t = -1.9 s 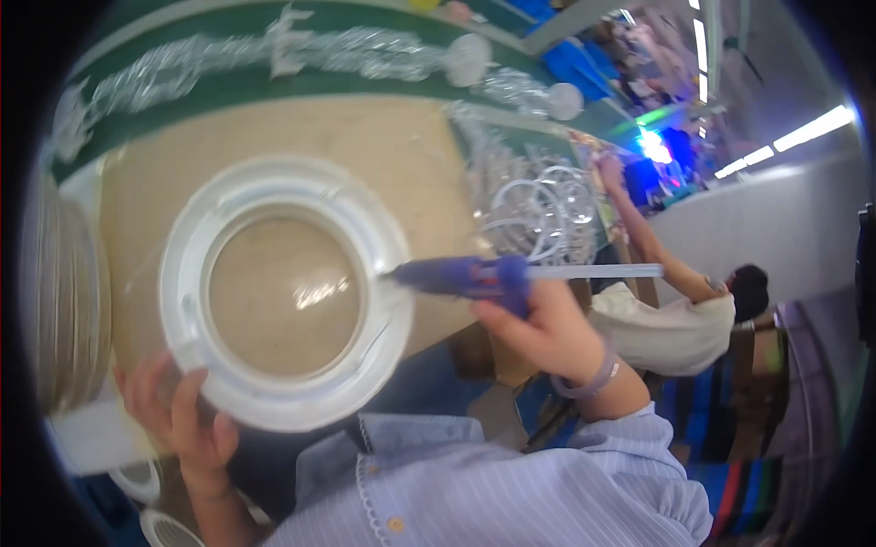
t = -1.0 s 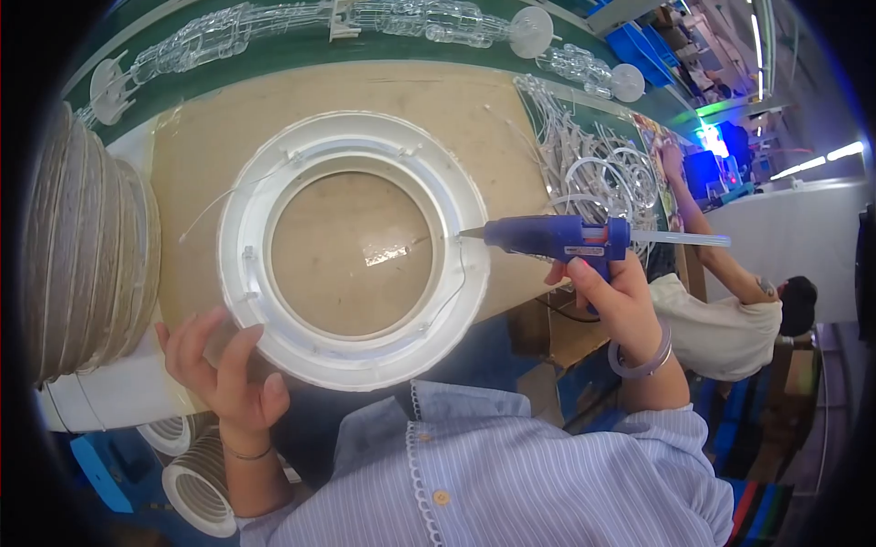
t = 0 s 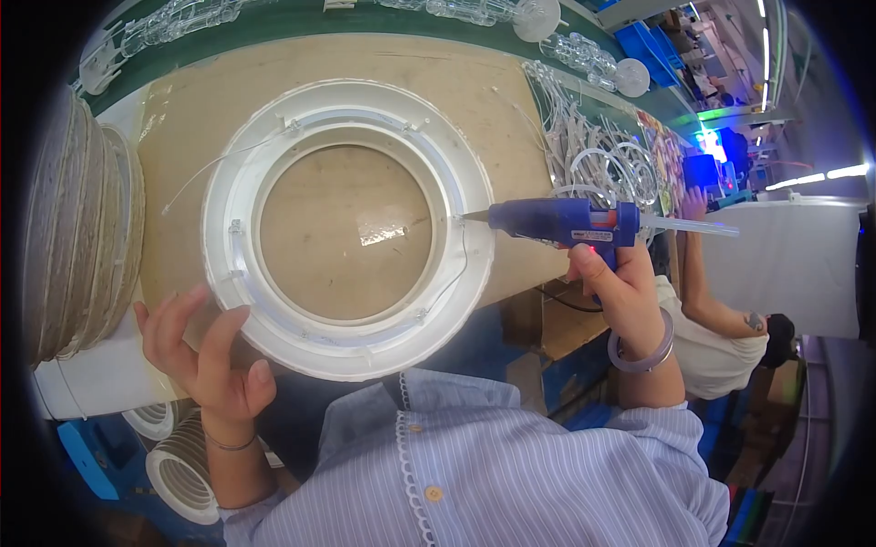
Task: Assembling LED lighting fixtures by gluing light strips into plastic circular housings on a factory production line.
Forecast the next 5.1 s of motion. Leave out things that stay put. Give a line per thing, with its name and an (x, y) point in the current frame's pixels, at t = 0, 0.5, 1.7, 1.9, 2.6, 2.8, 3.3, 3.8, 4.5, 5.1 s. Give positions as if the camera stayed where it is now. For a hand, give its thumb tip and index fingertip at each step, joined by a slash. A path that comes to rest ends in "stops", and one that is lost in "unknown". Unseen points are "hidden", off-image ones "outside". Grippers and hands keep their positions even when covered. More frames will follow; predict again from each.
blue hot glue gun: (564, 222) (564, 224) (599, 184) (582, 177) (512, 202) (496, 208) (513, 196) stops
white plastic ring housing: (346, 230) (348, 230) (345, 235) (344, 228) (384, 186) outside hidden hidden hidden hidden
left hand: (262, 361)/(229, 308) (261, 362)/(229, 308) (199, 317)/(167, 250) (224, 281)/(205, 230) (144, 333)/(164, 233) unknown
right hand: (579, 247)/(568, 232) (578, 252)/(573, 230) (622, 194)/(584, 193) (561, 192)/(569, 165) (497, 217)/(501, 175) (493, 212)/(503, 167) (519, 232)/(528, 181) (566, 227)/(595, 174) (161, 137)/(173, 118) (141, 72)/(151, 87)

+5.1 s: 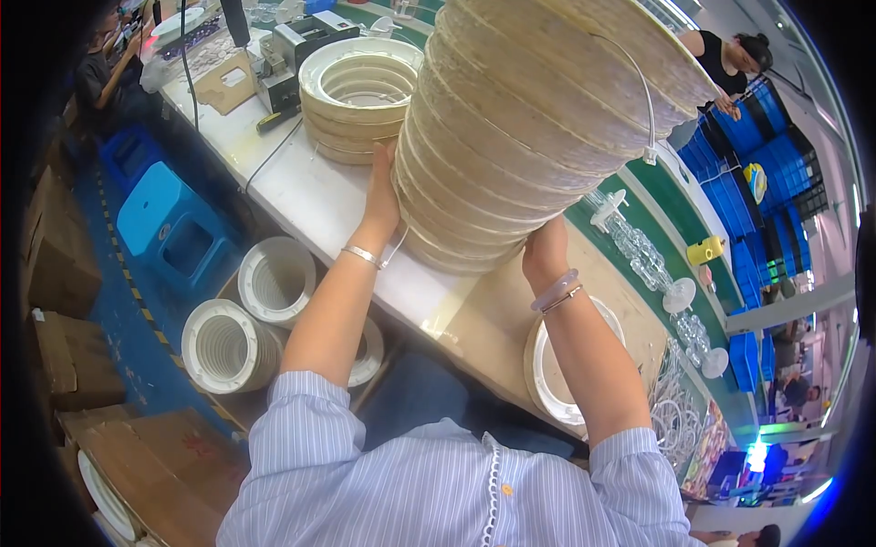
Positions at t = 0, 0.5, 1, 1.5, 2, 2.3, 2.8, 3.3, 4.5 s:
white plastic ring housing: hidden hidden (667, 49) (672, 48) (613, 18) hidden hidden hidden hidden
tall stack of ring housings: (527, 130) (540, 129) (531, 134) (531, 135) (539, 124) (566, 91) outside outside outside
right hand: (555, 194)/(532, 191) (560, 196)/(543, 187) (557, 204)/(541, 199) (567, 204)/(546, 196) (560, 207)/(543, 195) (588, 192)/(570, 177) (546, 52)/(517, 41) (473, 37)/(445, 34) (635, 366)/(638, 310)

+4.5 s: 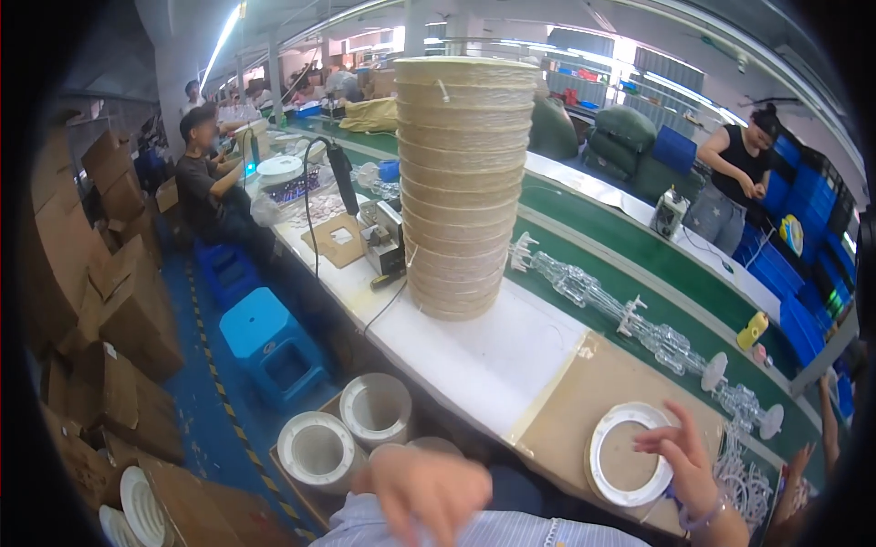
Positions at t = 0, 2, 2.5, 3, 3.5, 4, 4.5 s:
white LED light strip with wires: hidden (797, 430) (788, 433) (773, 437) (748, 443) (711, 420) (715, 425)
left hand: (397, 542)/(439, 542) (584, 439)/(578, 421) (581, 427)/(575, 410) (575, 429)/(574, 415) (644, 411)/(653, 436) (651, 455)/(659, 446) (648, 465)/(662, 449)
right hand: (665, 443)/(667, 402) (802, 460)/(806, 450) unknown

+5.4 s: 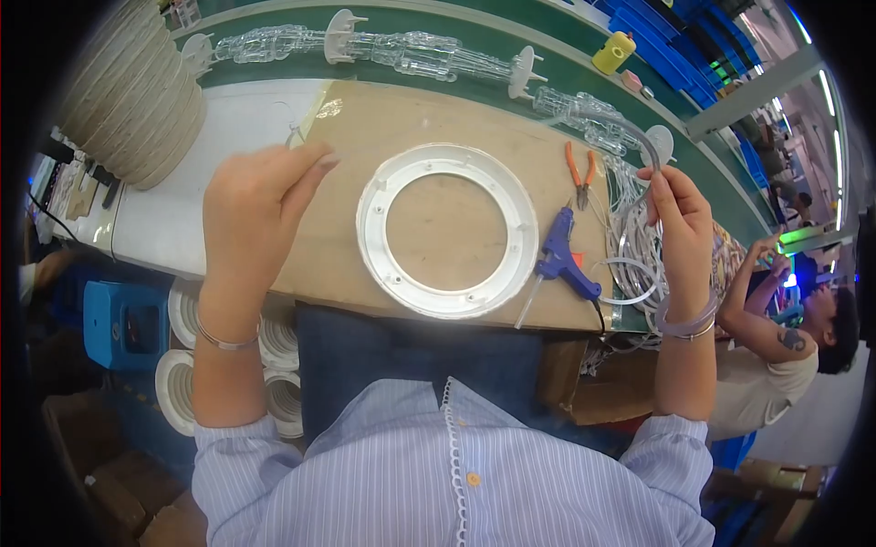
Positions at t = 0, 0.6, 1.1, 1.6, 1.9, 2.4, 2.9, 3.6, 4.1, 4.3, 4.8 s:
white LED light strip with wires: (479, 116) (450, 203) (459, 231) (407, 186) (450, 199) (455, 159) (495, 115) (625, 243) (474, 187) (457, 203) (396, 181)
left hand: (315, 176)/(320, 162) (301, 201)/(272, 172) (322, 215)/(313, 186) (462, 18)/(468, 0) (532, 90)/(531, 71) (468, 161)/(481, 175) (467, 196)/(475, 255) (465, 145)/(479, 151) (373, 85)/(389, 76) (380, 95)/(394, 91) (471, 80)/(470, 84)
right hand: (655, 181)/(640, 176) (622, 209)/(636, 175) (610, 219)/(619, 183) (529, 149)/(524, 117) (512, 68)/(492, 64) (652, 59)/(631, 64) (712, 54)/(685, 46) (759, 197)/(727, 178) (638, 225)/(644, 196) (613, 253)/(614, 223) (480, 303)/(450, 271)

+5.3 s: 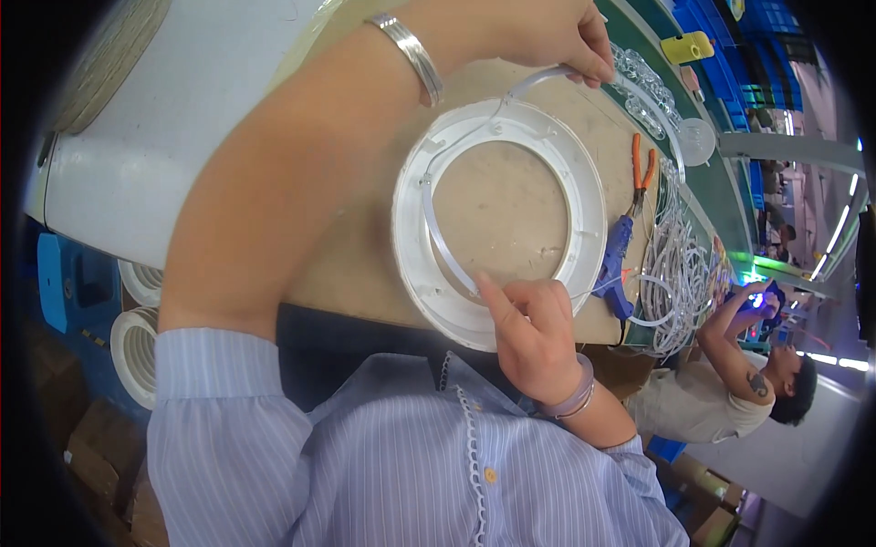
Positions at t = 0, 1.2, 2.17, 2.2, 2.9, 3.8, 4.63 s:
white LED light strip with wires: (463, 137) (480, 124) (454, 125) (453, 125) (476, 123) (470, 124) (453, 149)
left hand: (612, 79)/(600, 80) (475, 176)/(488, 146) (422, 206)/(420, 215) (423, 206)/(419, 214) (472, 120)/(467, 123) (479, 125)/(484, 118) (472, 326)/(483, 314)
right hand: (511, 318)/(484, 279) (591, 177)/(585, 162) (579, 188)/(580, 175) (577, 188)/(579, 174) (570, 188)/(580, 187) (587, 192)/(590, 188) (580, 326)/(576, 308)

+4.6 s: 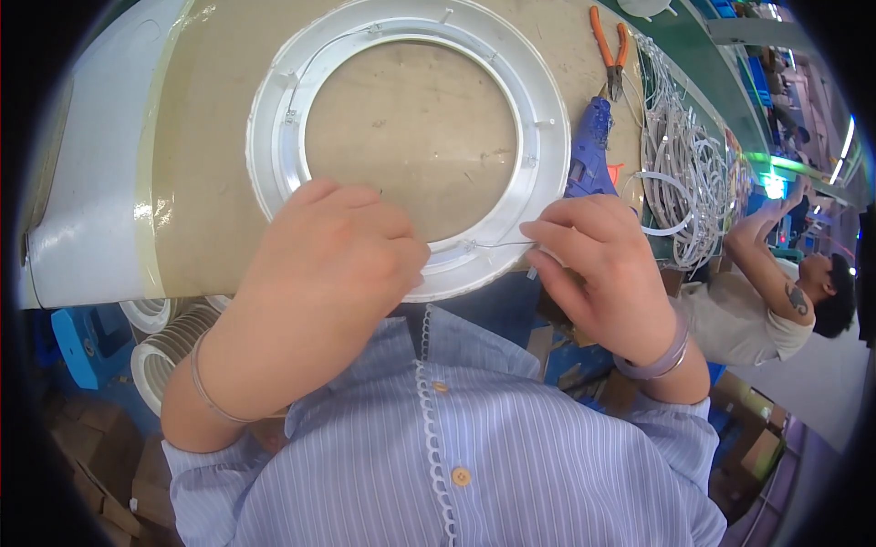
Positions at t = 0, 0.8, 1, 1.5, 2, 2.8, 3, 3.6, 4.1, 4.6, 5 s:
blue hot glue gun: (590, 157) (590, 157) (590, 157) (590, 157) (745, 255) (619, 259) (603, 251) (612, 250) (620, 246) (594, 283) (541, 281)
white plastic ring housing: (409, 144) (409, 140) (410, 138) (408, 141) (421, 129) (427, 127) (427, 127) (427, 127) (427, 127) (432, 131) (433, 131)
white LED light strip with wires: (304, 75) (302, 71) (303, 68) (298, 67) (301, 82) (322, 98) stops
left hand: (392, 280)/(403, 261) (394, 289)/(412, 267) (417, 312)/(432, 271) (400, 304)/(425, 268) (423, 302)/(449, 271) (502, 446)/(462, 466) (538, 474)/(470, 487) (521, 451)/(465, 467) (366, 276)/(337, 220) (375, 271)/(357, 237) (383, 271)/(363, 237)
right hand: (557, 252)/(543, 229) (550, 208)/(556, 168) (598, 209)/(584, 165) (615, 228)/(621, 159) (705, 278)/(710, 234) (625, 303)/(636, 262) (630, 291)/(626, 257) (634, 290)/(632, 265) (625, 291)/(631, 262) (612, 340)/(619, 298) (562, 332)/(572, 310)

